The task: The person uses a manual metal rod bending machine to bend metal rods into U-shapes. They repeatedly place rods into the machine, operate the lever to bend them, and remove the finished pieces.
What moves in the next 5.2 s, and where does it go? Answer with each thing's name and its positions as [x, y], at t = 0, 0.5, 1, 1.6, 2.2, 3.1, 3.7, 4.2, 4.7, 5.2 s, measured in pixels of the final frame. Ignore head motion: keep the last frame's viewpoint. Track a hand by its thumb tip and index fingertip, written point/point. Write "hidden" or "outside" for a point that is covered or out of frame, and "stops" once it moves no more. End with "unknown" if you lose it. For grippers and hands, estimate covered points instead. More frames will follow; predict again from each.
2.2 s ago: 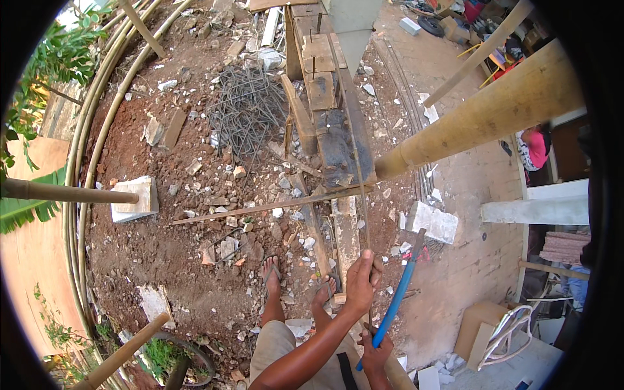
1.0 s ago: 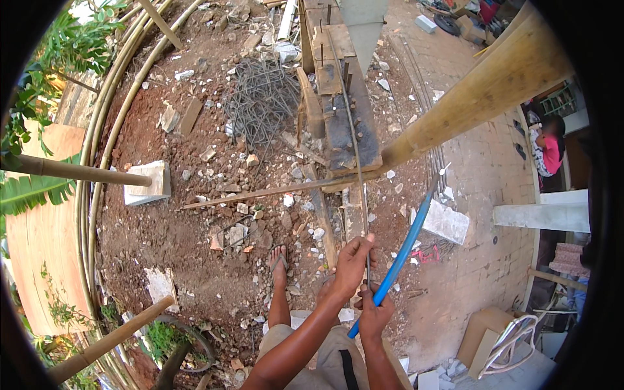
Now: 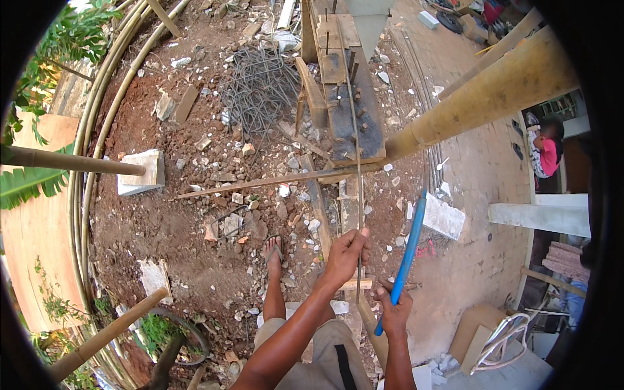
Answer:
steel rebar rod: [358, 156] [354, 142] [355, 141] [354, 140] [353, 139] [362, 135] [359, 133] [358, 136] [361, 144] [362, 154]
blue-handled rebar bending lever: [412, 244] [409, 209] [403, 206] [411, 183] [406, 183] [375, 210] [370, 212] [359, 224] [328, 229] [325, 236]
left hand: [366, 230]/[367, 247] [361, 231]/[366, 249] [363, 238]/[366, 255] [361, 238]/[365, 256] [358, 239]/[362, 258] [277, 239]/[267, 263] [263, 238]/[256, 249] [252, 241]/[245, 248] [224, 185]/[215, 187] [240, 187]/[224, 187]
right hand: [380, 288]/[382, 279] [417, 254]/[420, 264] [414, 249]/[417, 257] [442, 211]/[451, 216] [432, 210]/[443, 220] [379, 248]/[385, 266] [371, 263]/[376, 278] [359, 278]/[359, 296] [301, 269]/[293, 289] [295, 269]/[287, 293]

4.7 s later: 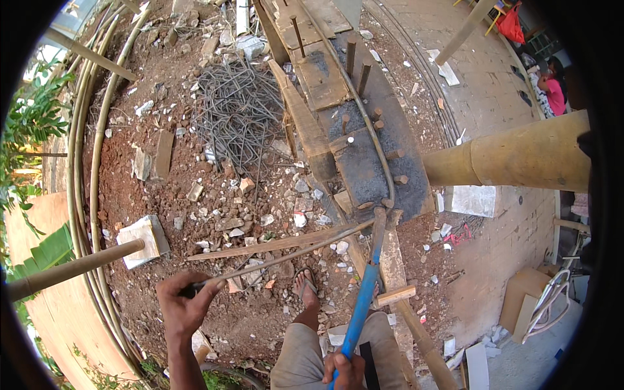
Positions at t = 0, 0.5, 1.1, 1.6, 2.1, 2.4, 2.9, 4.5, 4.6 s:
steel rebar rod: [387, 175] [390, 185] [393, 189] [386, 176] [313, 176] [39, 321] [318, 281] [376, 144] [375, 145]
blue-handled rebar bending lever: [365, 292] [363, 301] [344, 300] [362, 291] [458, 246] [464, 200] [443, 248] [439, 231] [438, 231]
left hand: [224, 287]/[215, 288] [244, 282]/[225, 285] [231, 247]/[212, 249] [267, 252]/[247, 248] [122, 319]/[112, 318] unknown
right hand: [343, 352]/[338, 368] [336, 356]/[332, 376] [300, 351]/[292, 364] [337, 344]/[338, 345] [402, 334]/[407, 330] [403, 375]/[414, 326] [399, 349]/[416, 311] [403, 277]/[405, 277] [403, 277]/[405, 278]

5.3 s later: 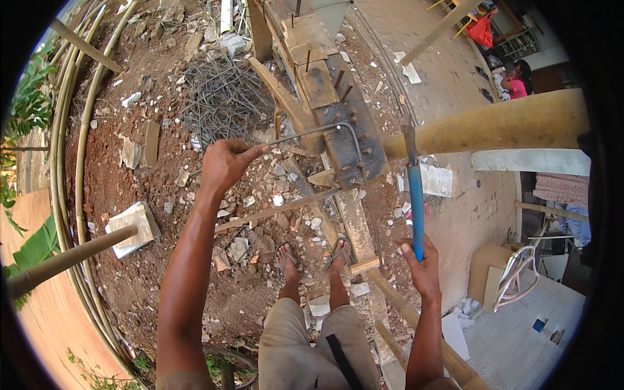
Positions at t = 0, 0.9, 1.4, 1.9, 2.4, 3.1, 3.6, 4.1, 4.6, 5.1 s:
steel rebar rod: [349, 126] [333, 125] [343, 128] [341, 127] [350, 127] [344, 128] [348, 130] [352, 130] [358, 130] [364, 130]
blue-handled rebar bending lever: [416, 195] [402, 192] [405, 193] [411, 197] [383, 225] [373, 237] [358, 243] [350, 246] [347, 251] [355, 255]
left hand: [267, 151]/[248, 158] [257, 149]/[233, 158] [310, 192]/[295, 193] [366, 233]/[372, 253] [328, 228]/[318, 240] [321, 231]/[311, 238] [307, 226]/[301, 223] [305, 211]/[295, 205] [309, 194]/[297, 171] [296, 171]/[303, 131]
right hand: [402, 245]/[406, 244] [433, 208]/[443, 210] [430, 211]/[441, 215] [429, 217]/[440, 221] [393, 260]/[399, 273] [384, 281]/[390, 287] [356, 300]/[358, 308] [331, 307]/[336, 315] [297, 301]/[301, 309] [291, 304]/[295, 309]

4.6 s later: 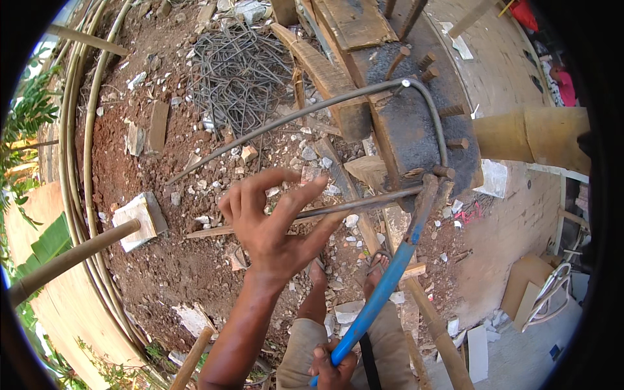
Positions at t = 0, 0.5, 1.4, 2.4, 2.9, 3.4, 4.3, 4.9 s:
steel rebar rod: [429, 99] [439, 101] [383, 116] [337, 8] outside [337, 3] [333, 2] [333, 2]
blue-handled rebar bending lever: [388, 283] [399, 288] [457, 274] [494, 182] [491, 168] [487, 168] [489, 193] [482, 196]
left hand: [340, 208]/[317, 172] [318, 169]/[327, 94] [377, 203]/[362, 245] [301, 93]/[358, 114] [314, 93]/[353, 132] outside/[306, 29] [316, 1]/[294, 41] outside/[296, 40]
right hand: [310, 347]/[314, 356] [302, 346]/[307, 352] [424, 356]/[438, 357] [443, 256]/[444, 250] [440, 241]/[439, 241] [460, 273]/[464, 264] [527, 221]/[540, 222] [519, 232]/[535, 233]

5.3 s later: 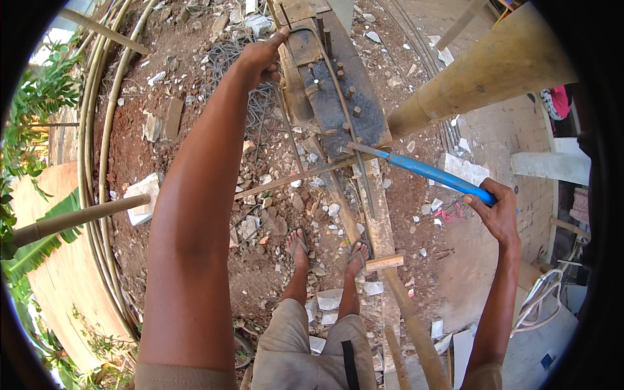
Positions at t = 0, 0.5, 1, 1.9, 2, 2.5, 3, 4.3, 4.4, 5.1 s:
blue-handled rebar bending lever: [424, 170] [421, 184] [390, 213] [350, 216] [348, 219] [328, 216] [313, 210] [303, 216] [304, 216] [324, 228]
right hand: [465, 200]/[486, 205] [449, 215]/[470, 227] [404, 260]/[416, 274] [363, 277]/[380, 285] [364, 278]/[380, 287] [331, 278]/[337, 286] [298, 266]/[307, 280] [279, 259]/[282, 276] [281, 259]/[284, 275] [303, 272]/[311, 272]

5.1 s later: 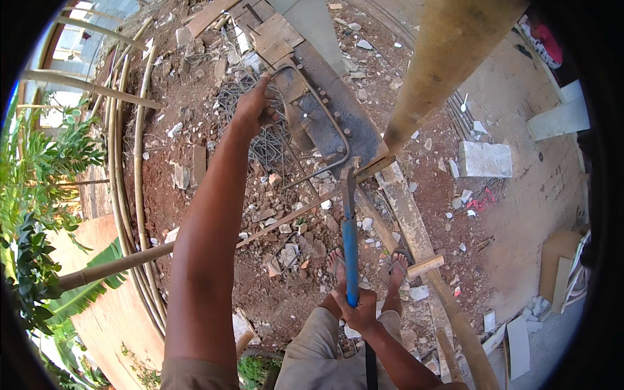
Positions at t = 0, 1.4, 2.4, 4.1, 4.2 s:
steel rebar rod: [292, 67] [287, 170] [303, 157] [312, 152] [312, 151]
blue-handled rebar bending lever: [350, 244] [404, 113] [376, 109] [419, 215] [406, 223]
left hand: [265, 75]/[273, 94] [246, 200]/[263, 195] [276, 146]/[274, 153] [271, 148]/[268, 157] [271, 148]/[268, 156]
right hand: [336, 288]/[344, 287] [373, 169]/[383, 165] [369, 166]/[379, 166] [433, 236]/[455, 255] [422, 244]/[442, 265]

